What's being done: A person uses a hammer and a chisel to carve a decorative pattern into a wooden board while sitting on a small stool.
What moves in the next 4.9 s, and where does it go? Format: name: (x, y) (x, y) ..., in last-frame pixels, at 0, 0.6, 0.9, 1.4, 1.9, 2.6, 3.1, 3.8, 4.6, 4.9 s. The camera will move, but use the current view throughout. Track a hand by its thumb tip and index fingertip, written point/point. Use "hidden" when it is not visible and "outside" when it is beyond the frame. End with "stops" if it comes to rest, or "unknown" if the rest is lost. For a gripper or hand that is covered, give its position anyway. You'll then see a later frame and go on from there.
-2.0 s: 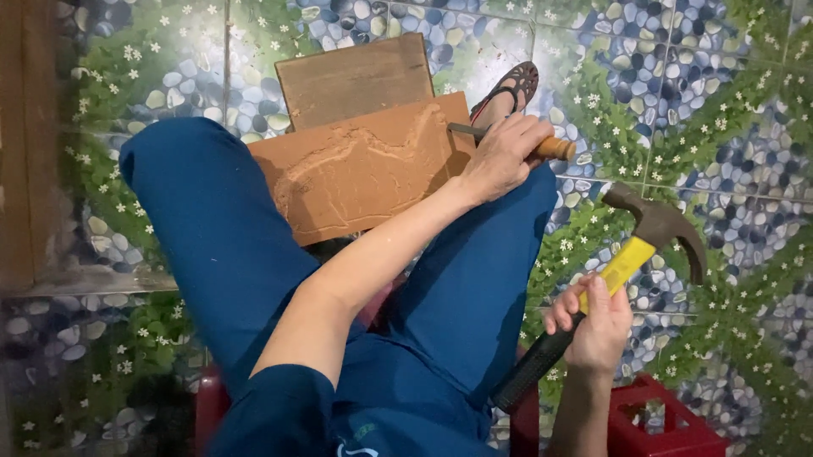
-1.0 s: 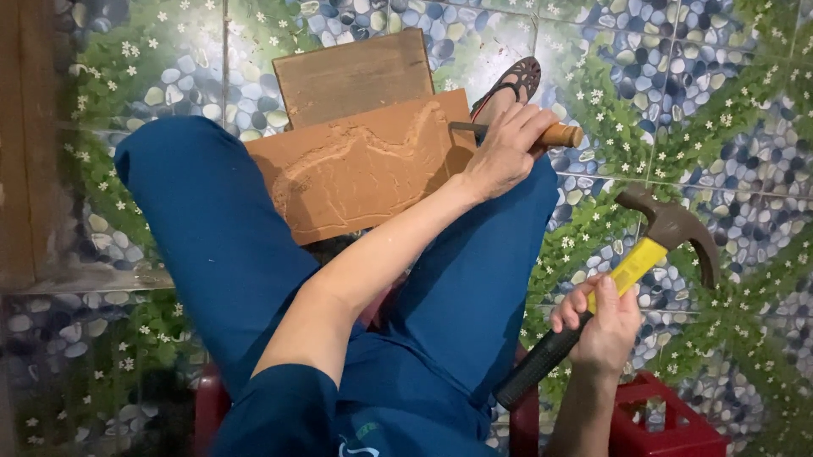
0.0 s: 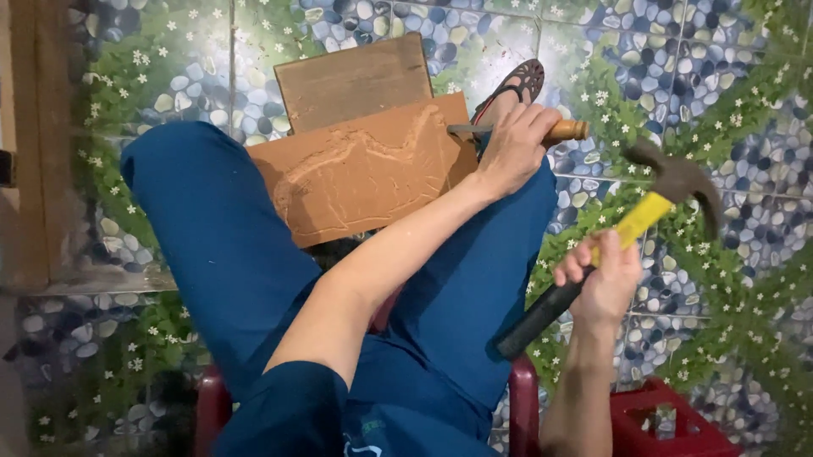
claw hammer with yellow and black handle: (631, 228) (646, 204) (636, 203) (654, 171) (608, 136) (646, 144) (644, 146) (635, 166) (648, 181) (635, 198)
left hand: (551, 133)/(559, 122) (540, 134)/(558, 115) (539, 139)/(558, 114) (542, 128)/(550, 102) (534, 110)/(547, 97) (539, 107)/(547, 99) (534, 111)/(544, 93) (527, 112)/(548, 90) (541, 115)/(569, 96) (528, 124)/(549, 100)
right hand: (616, 231)/(602, 236) (634, 201)/(619, 206) (618, 201)/(604, 211) (637, 170)/(626, 180) (591, 139)/(590, 153) (624, 152)/(630, 168) (625, 154)/(629, 170) (613, 175)/(622, 187) (629, 187)/(625, 199) (619, 203)/(613, 212)

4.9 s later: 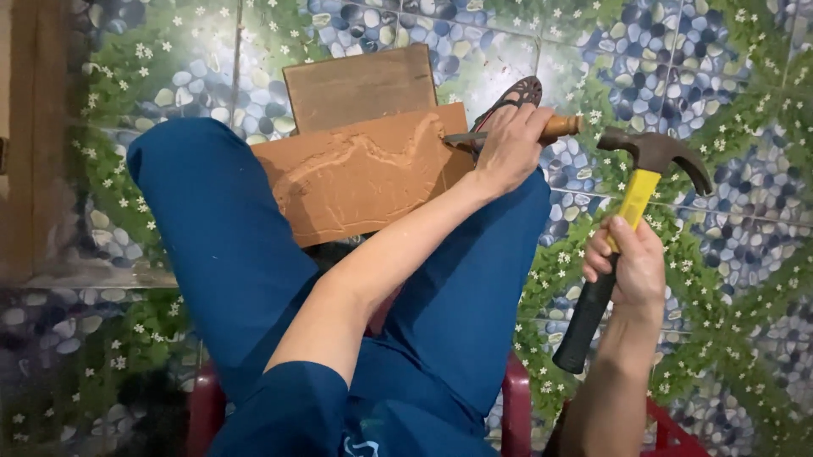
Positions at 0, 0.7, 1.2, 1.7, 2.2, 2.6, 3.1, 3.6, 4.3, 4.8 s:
claw hammer with yellow and black handle: (629, 213) (644, 204) (627, 183) (615, 174) (608, 171) (633, 191) (541, 228) (541, 229) (597, 243) (654, 196)
chisel with wooden handle: (512, 132) (515, 131) (511, 132) (509, 132) (504, 127) (520, 129) (409, 144) (397, 102) (510, 137) (513, 128)
left hand: (529, 138)/(550, 116) (543, 137)/(556, 117) (530, 132)/(548, 119) (533, 136)/(539, 116) (543, 124)/(533, 112) (547, 137)/(559, 110) (452, 142)/(429, 142) (416, 96)/(419, 70) (555, 155)/(558, 133) (549, 136)/(557, 119)
right hand: (613, 218)/(607, 226) (628, 206)/(621, 216) (606, 188)/(609, 197) (600, 176)/(600, 187) (593, 173)/(591, 181) (617, 190)/(611, 199) (524, 231)/(520, 241) (525, 229)/(522, 241) (588, 246)/(575, 248) (642, 190)/(634, 201)

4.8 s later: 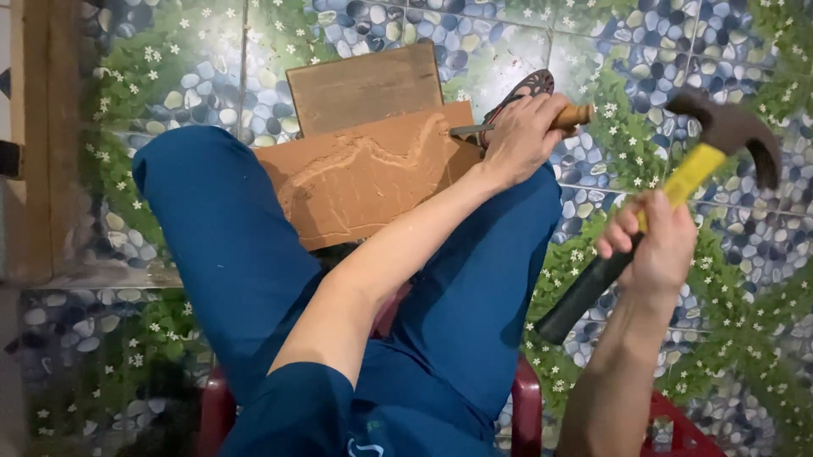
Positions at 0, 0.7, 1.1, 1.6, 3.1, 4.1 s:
claw hammer with yellow and black handle: (669, 194) (634, 175) (648, 169) (635, 176) (643, 166) (556, 228)
chisel with wooden handle: (521, 123) (519, 119) (516, 121) (511, 124) (515, 122) (410, 127)
left hand: (558, 131)/(566, 113) (560, 124)/(561, 107) (556, 128)/(557, 109) (544, 131)/(551, 118) (549, 128)/(556, 109) (455, 141)/(439, 113)
right hand: (656, 188)/(648, 200) (617, 175)/(615, 188) (629, 169)/(631, 181) (616, 175)/(618, 188) (619, 168)/(621, 181) (540, 227)/(537, 237)

